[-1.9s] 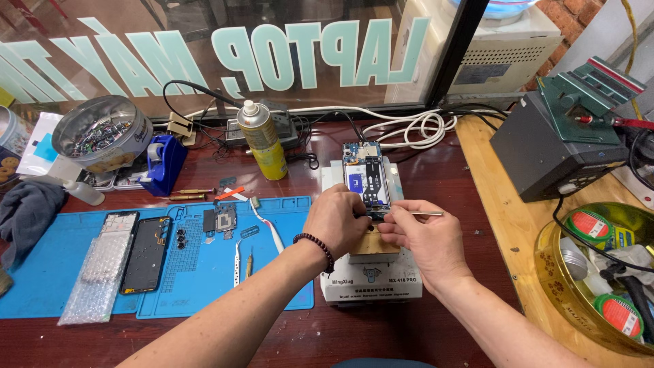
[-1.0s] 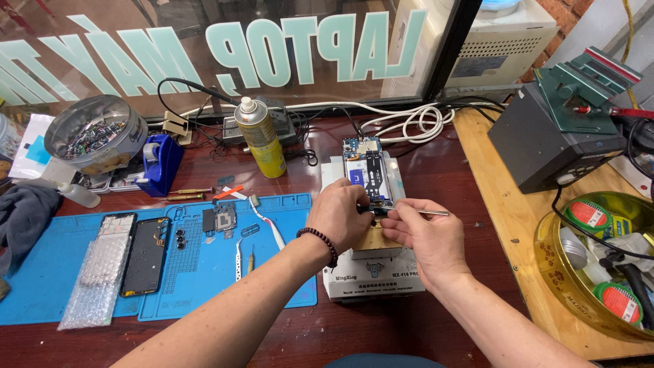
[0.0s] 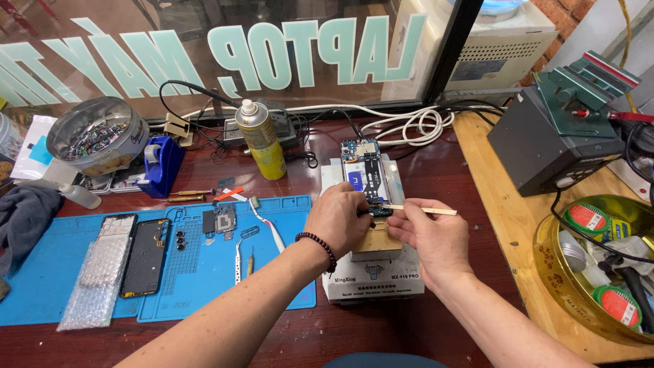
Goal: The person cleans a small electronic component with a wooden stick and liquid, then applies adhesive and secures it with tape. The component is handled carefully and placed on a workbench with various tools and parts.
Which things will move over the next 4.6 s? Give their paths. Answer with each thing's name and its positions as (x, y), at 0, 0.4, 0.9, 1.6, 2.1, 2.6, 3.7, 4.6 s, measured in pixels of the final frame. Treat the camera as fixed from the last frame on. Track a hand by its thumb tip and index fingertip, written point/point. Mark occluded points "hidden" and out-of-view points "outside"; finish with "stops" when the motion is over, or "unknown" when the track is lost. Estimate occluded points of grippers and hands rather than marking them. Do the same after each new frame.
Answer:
thin flat metal pry tool: (420, 210) (417, 211) (409, 212) (351, 225) (304, 217) (330, 229) (358, 239) (343, 242)
left hand: (367, 217)/(363, 213) (368, 221)/(364, 218) (365, 222)/(362, 205) (309, 228)/(301, 219) (241, 224)/(241, 205) (256, 227)/(261, 202) (264, 240)/(263, 216) (251, 246)/(253, 220)
right hand: (406, 204)/(402, 204) (403, 207)/(399, 206) (393, 209)/(392, 208) (334, 217)/(334, 219) (285, 203)/(289, 201) (304, 211)/(306, 211) (328, 224)/(331, 221) (307, 225)/(315, 222)

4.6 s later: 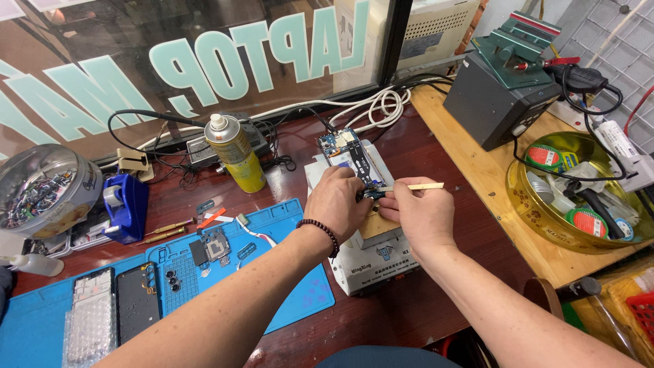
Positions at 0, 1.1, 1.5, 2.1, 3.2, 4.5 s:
thin flat metal pry tool: (411, 187) (434, 174) (427, 179) (441, 179) (418, 173) (413, 172)
left hand: (368, 202)/(361, 193) (371, 179)/(363, 182) (374, 177)/(369, 181) (378, 191)/(371, 192) (377, 195)/(365, 188) (370, 193)/(361, 189)
right hand: (396, 184)/(394, 184) (420, 173)/(416, 173) (410, 177)/(408, 177) (426, 178)/(422, 177) (402, 173)/(397, 174) (398, 168)/(394, 170)

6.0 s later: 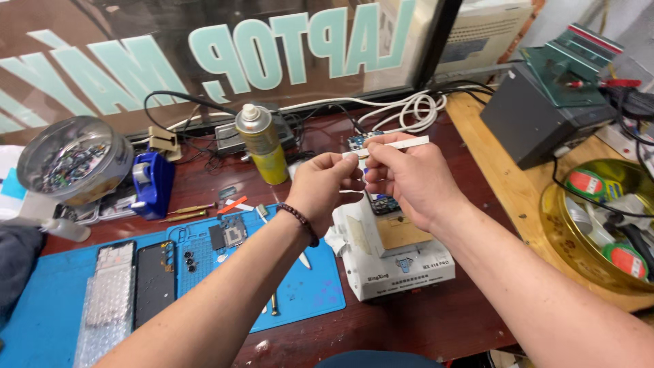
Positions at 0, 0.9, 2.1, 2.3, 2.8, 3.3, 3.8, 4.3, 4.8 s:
thin flat metal pry tool: (386, 147) (231, 141) (124, 168) (129, 169) (343, 153) hidden hidden hidden hidden
small translucent plastic dropper bottle: (68, 229) (68, 229) (61, 203) (110, 187) (323, 153) (401, 157) (402, 162) (401, 160) (400, 157)
left hand: (354, 154)/(357, 163) (202, 155)/(204, 165) outside (15, 167)/(27, 170) (284, 143)/(289, 147) (353, 163)/(344, 160) stops
right hand: (376, 147)/(371, 146) (225, 132)/(222, 143) (108, 154)/(111, 150) (97, 150)/(107, 152) (314, 143)/(309, 142) (411, 147)/(411, 144) (411, 148)/(410, 146) (407, 146)/(405, 145) (407, 145)/(406, 141)

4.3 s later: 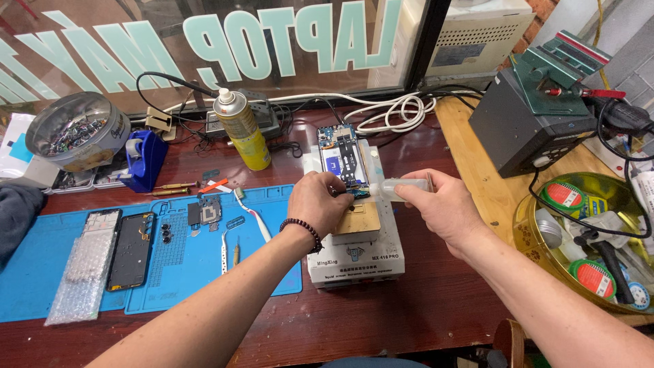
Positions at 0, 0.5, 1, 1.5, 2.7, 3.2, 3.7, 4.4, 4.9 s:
thin flat metal pry tool: hidden hidden hidden (400, 207) hidden (372, 218) (245, 177) (174, 162) (179, 169)
small translucent plastic dropper bottle: (405, 189) (405, 187) (406, 188) (377, 161) (338, 201) (310, 203) (203, 184) (116, 176) (130, 148)
left hand: (349, 199)/(339, 193) (350, 199)/(340, 194) (351, 197)/(340, 191) (383, 156)/(375, 155) (349, 193)/(342, 186) (322, 197)/(312, 187) (217, 185)/(210, 170) (129, 181)/(125, 171) (142, 151)/(132, 141)
right hand: (400, 189)/(399, 186) (400, 188)/(400, 182) (405, 188)/(406, 187) (396, 154)/(377, 165) (356, 196)/(343, 215) (355, 182)/(334, 208) (263, 148)/(248, 172) (176, 148)/(167, 164) (185, 158)/(179, 167)

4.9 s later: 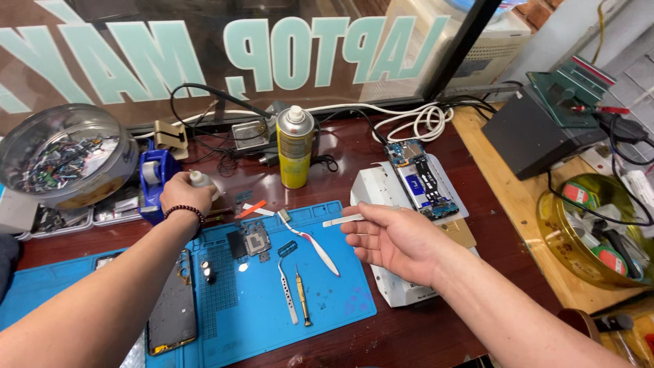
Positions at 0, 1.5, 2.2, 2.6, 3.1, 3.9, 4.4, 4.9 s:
thin flat metal pry tool: (353, 218) (567, 190) (544, 185) (541, 182) (535, 179) (535, 179) (529, 179) (529, 179)
small translucent plastic dropper bottle: (204, 186) (250, 189) stops
left hand: (215, 189)/(196, 177) (523, 218)/(512, 202) (497, 213)/(481, 204) stops
right hand: (364, 205)/(346, 214) (562, 187)/(551, 191) (537, 186)/(524, 188) (531, 184)/(520, 188) (526, 182)/(515, 187) (526, 179)/(514, 187) (518, 182)/(509, 188) (519, 182)/(507, 189)

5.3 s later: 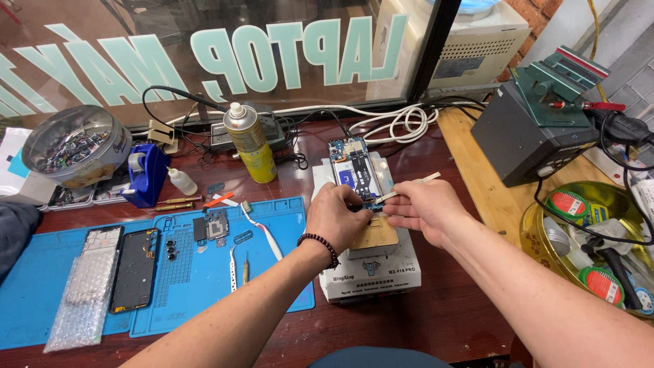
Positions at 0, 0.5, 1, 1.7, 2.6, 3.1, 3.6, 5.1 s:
thin flat metal pry tool: (409, 187) (409, 185) (409, 186) (412, 194) (408, 200) (407, 202) (410, 194) (406, 187)
right hand: (398, 187)/(393, 194) (396, 186)/(391, 193) (399, 184)/(394, 191) (400, 192)/(394, 194) (395, 198)/(390, 198) (393, 200)/(393, 201) (400, 193)/(396, 193) (392, 188)/(390, 189)

